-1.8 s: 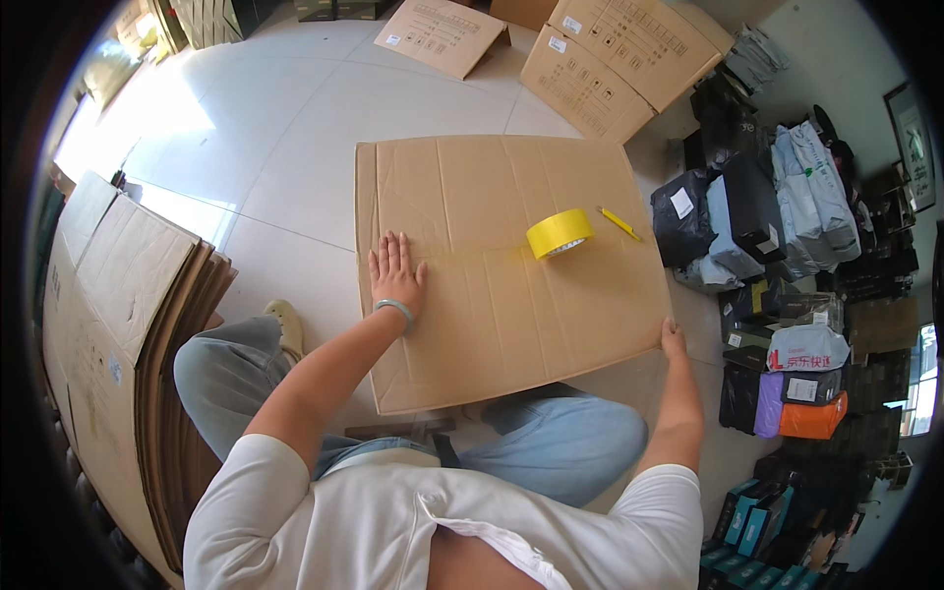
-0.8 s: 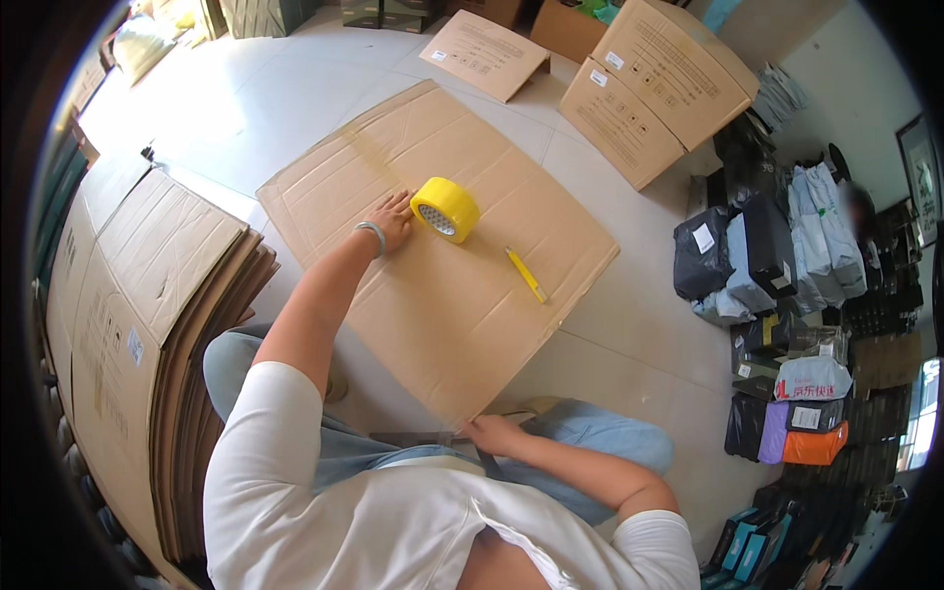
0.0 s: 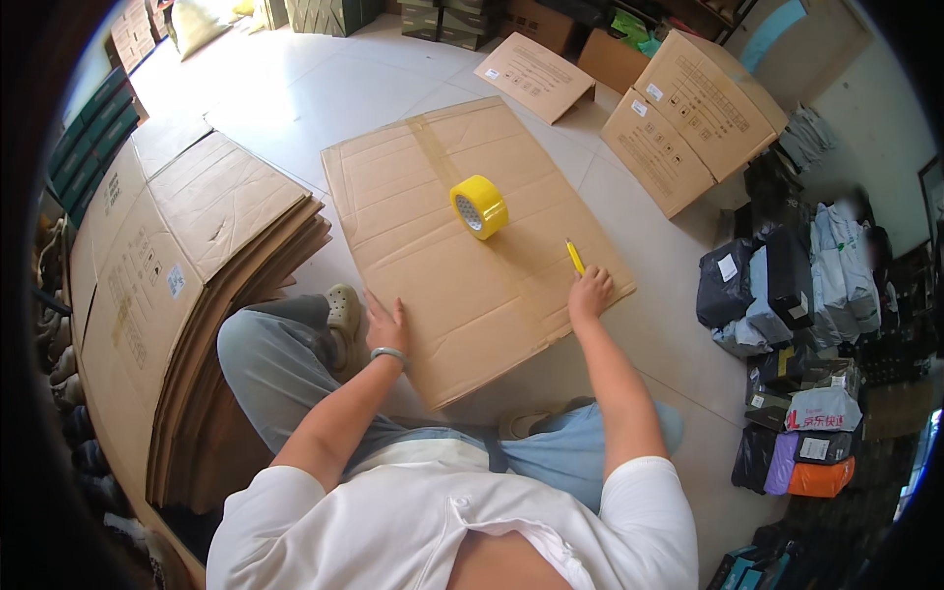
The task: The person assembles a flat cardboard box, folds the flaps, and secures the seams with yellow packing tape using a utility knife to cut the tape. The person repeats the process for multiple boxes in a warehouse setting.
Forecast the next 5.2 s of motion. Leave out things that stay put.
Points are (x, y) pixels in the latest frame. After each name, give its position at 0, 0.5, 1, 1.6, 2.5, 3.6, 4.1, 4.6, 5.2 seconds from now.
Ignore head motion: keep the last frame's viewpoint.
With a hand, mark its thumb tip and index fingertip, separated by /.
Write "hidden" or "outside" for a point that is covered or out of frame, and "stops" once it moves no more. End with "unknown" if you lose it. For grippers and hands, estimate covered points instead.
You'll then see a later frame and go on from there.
large cardboard box: (469, 248) (480, 234) stops
yellow packing tape roll: (478, 206) (478, 206) (491, 205) (478, 308) (462, 394) (461, 398) (465, 394) stops
yellow utility knife: (575, 260) (552, 300) (554, 296) stops
left hand: (399, 300)/(363, 289) (378, 236)/(361, 213) (436, 363)/(451, 316) (436, 359)/(435, 301) (437, 354)/(436, 297) (475, 319)/(470, 281) (525, 241)/(513, 213) (514, 245)/(498, 219) (502, 328)/(500, 297)
right hand: (574, 277)/(588, 271) (553, 320)/(569, 314) (485, 226)/(495, 216) (479, 296)/(474, 307) (459, 392)/(455, 398) (471, 389)/(465, 389) (470, 399)/(468, 402) (468, 396)/(460, 402) (477, 383)/(474, 378)

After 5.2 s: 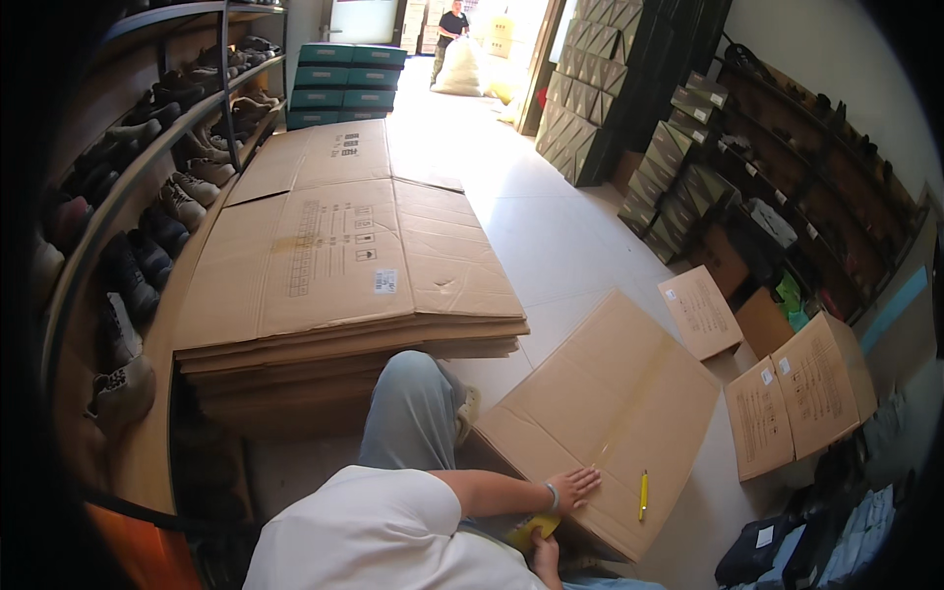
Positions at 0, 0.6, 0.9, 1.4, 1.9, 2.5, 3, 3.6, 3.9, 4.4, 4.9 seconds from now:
left hand: (584, 502)/(598, 479) (566, 520)/(588, 501) (557, 525)/(577, 509) (564, 524)/(579, 498) (573, 514)/(584, 490) (596, 493)/(601, 467) (619, 466)/(620, 441) (635, 439)/(633, 414) (622, 451)/(626, 426) (585, 491)/(591, 468) (536, 519)/(527, 507)
right hand: (536, 529)/(533, 524) (538, 529)/(542, 520) (536, 527)/(541, 516) (541, 526)/(544, 519) (539, 527)/(543, 518) (537, 531)/(538, 523) (529, 533)/(528, 532) (521, 530)/(527, 531) (524, 527)/(524, 528) (524, 521)/(531, 520) (576, 511)/(596, 505)

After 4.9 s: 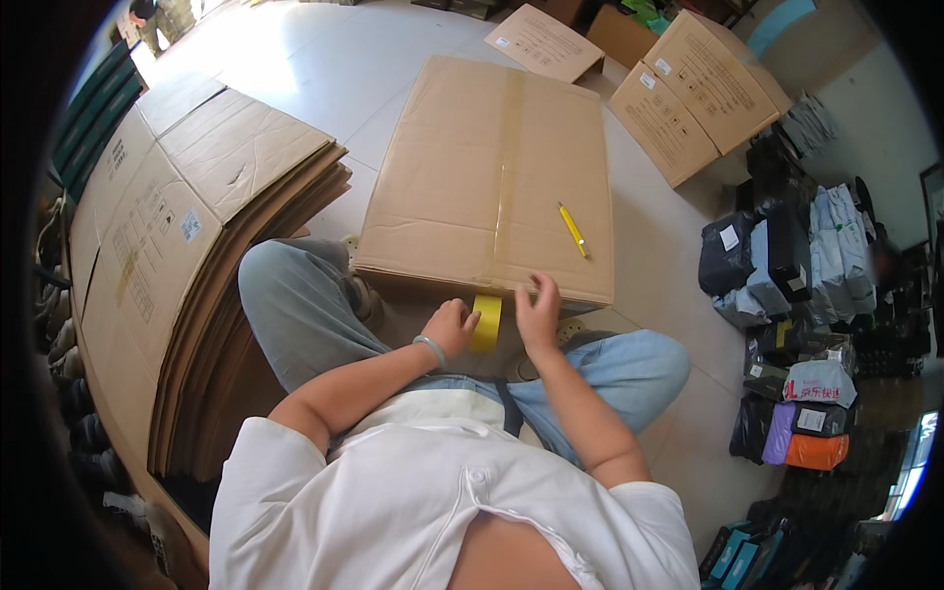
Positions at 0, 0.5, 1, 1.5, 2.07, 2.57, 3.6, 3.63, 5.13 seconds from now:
yellow packing tape roll: (484, 322) (487, 322) (491, 336) (490, 346) (470, 343) (477, 339) (496, 328) (494, 328) (489, 338)
left hand: (482, 323)/(467, 315) (498, 342)/(496, 343) (497, 359)/(497, 361) (491, 364)/(493, 371) (468, 340)/(471, 346) (486, 339)/(494, 338) (508, 335)/(503, 344) stops
right hand: (512, 291)/(529, 274) (472, 220)/(496, 195) (490, 128)/(509, 116) (495, 95)/(512, 86) (470, 118)/(488, 104) (444, 289)/(461, 249) unknown

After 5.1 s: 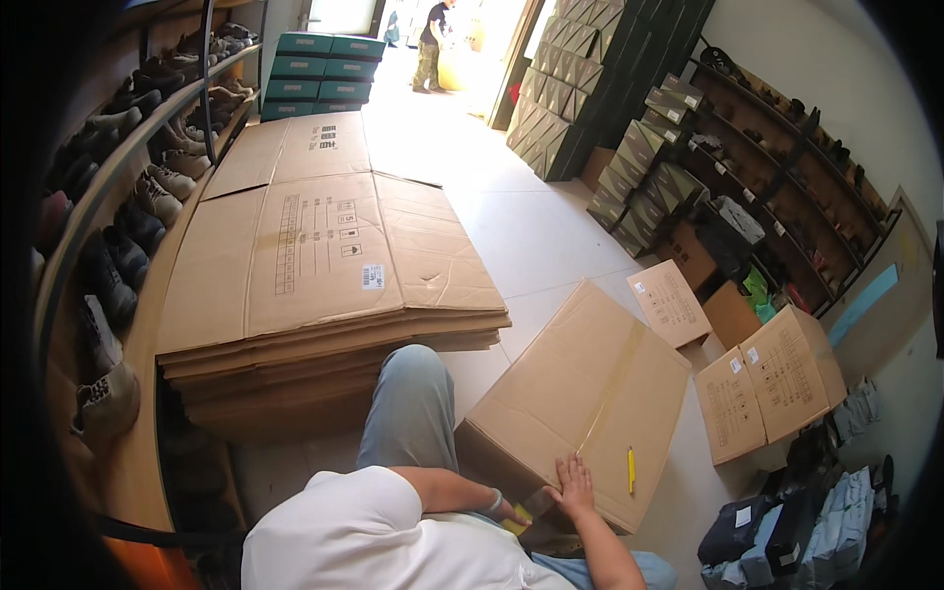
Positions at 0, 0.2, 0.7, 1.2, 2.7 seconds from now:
yellow packing tape roll: (516, 519) (515, 520) (512, 524) (505, 523) (496, 529)
left hand: (530, 525)/(518, 525) (529, 526)/(518, 526) (523, 527)/(514, 529) (516, 519)/(511, 527) (517, 527)/(499, 535)
right hand: (545, 490)/(560, 458) (557, 488)/(561, 474) (549, 494)/(541, 487) (534, 495)/(530, 499) (539, 484)/(532, 479)

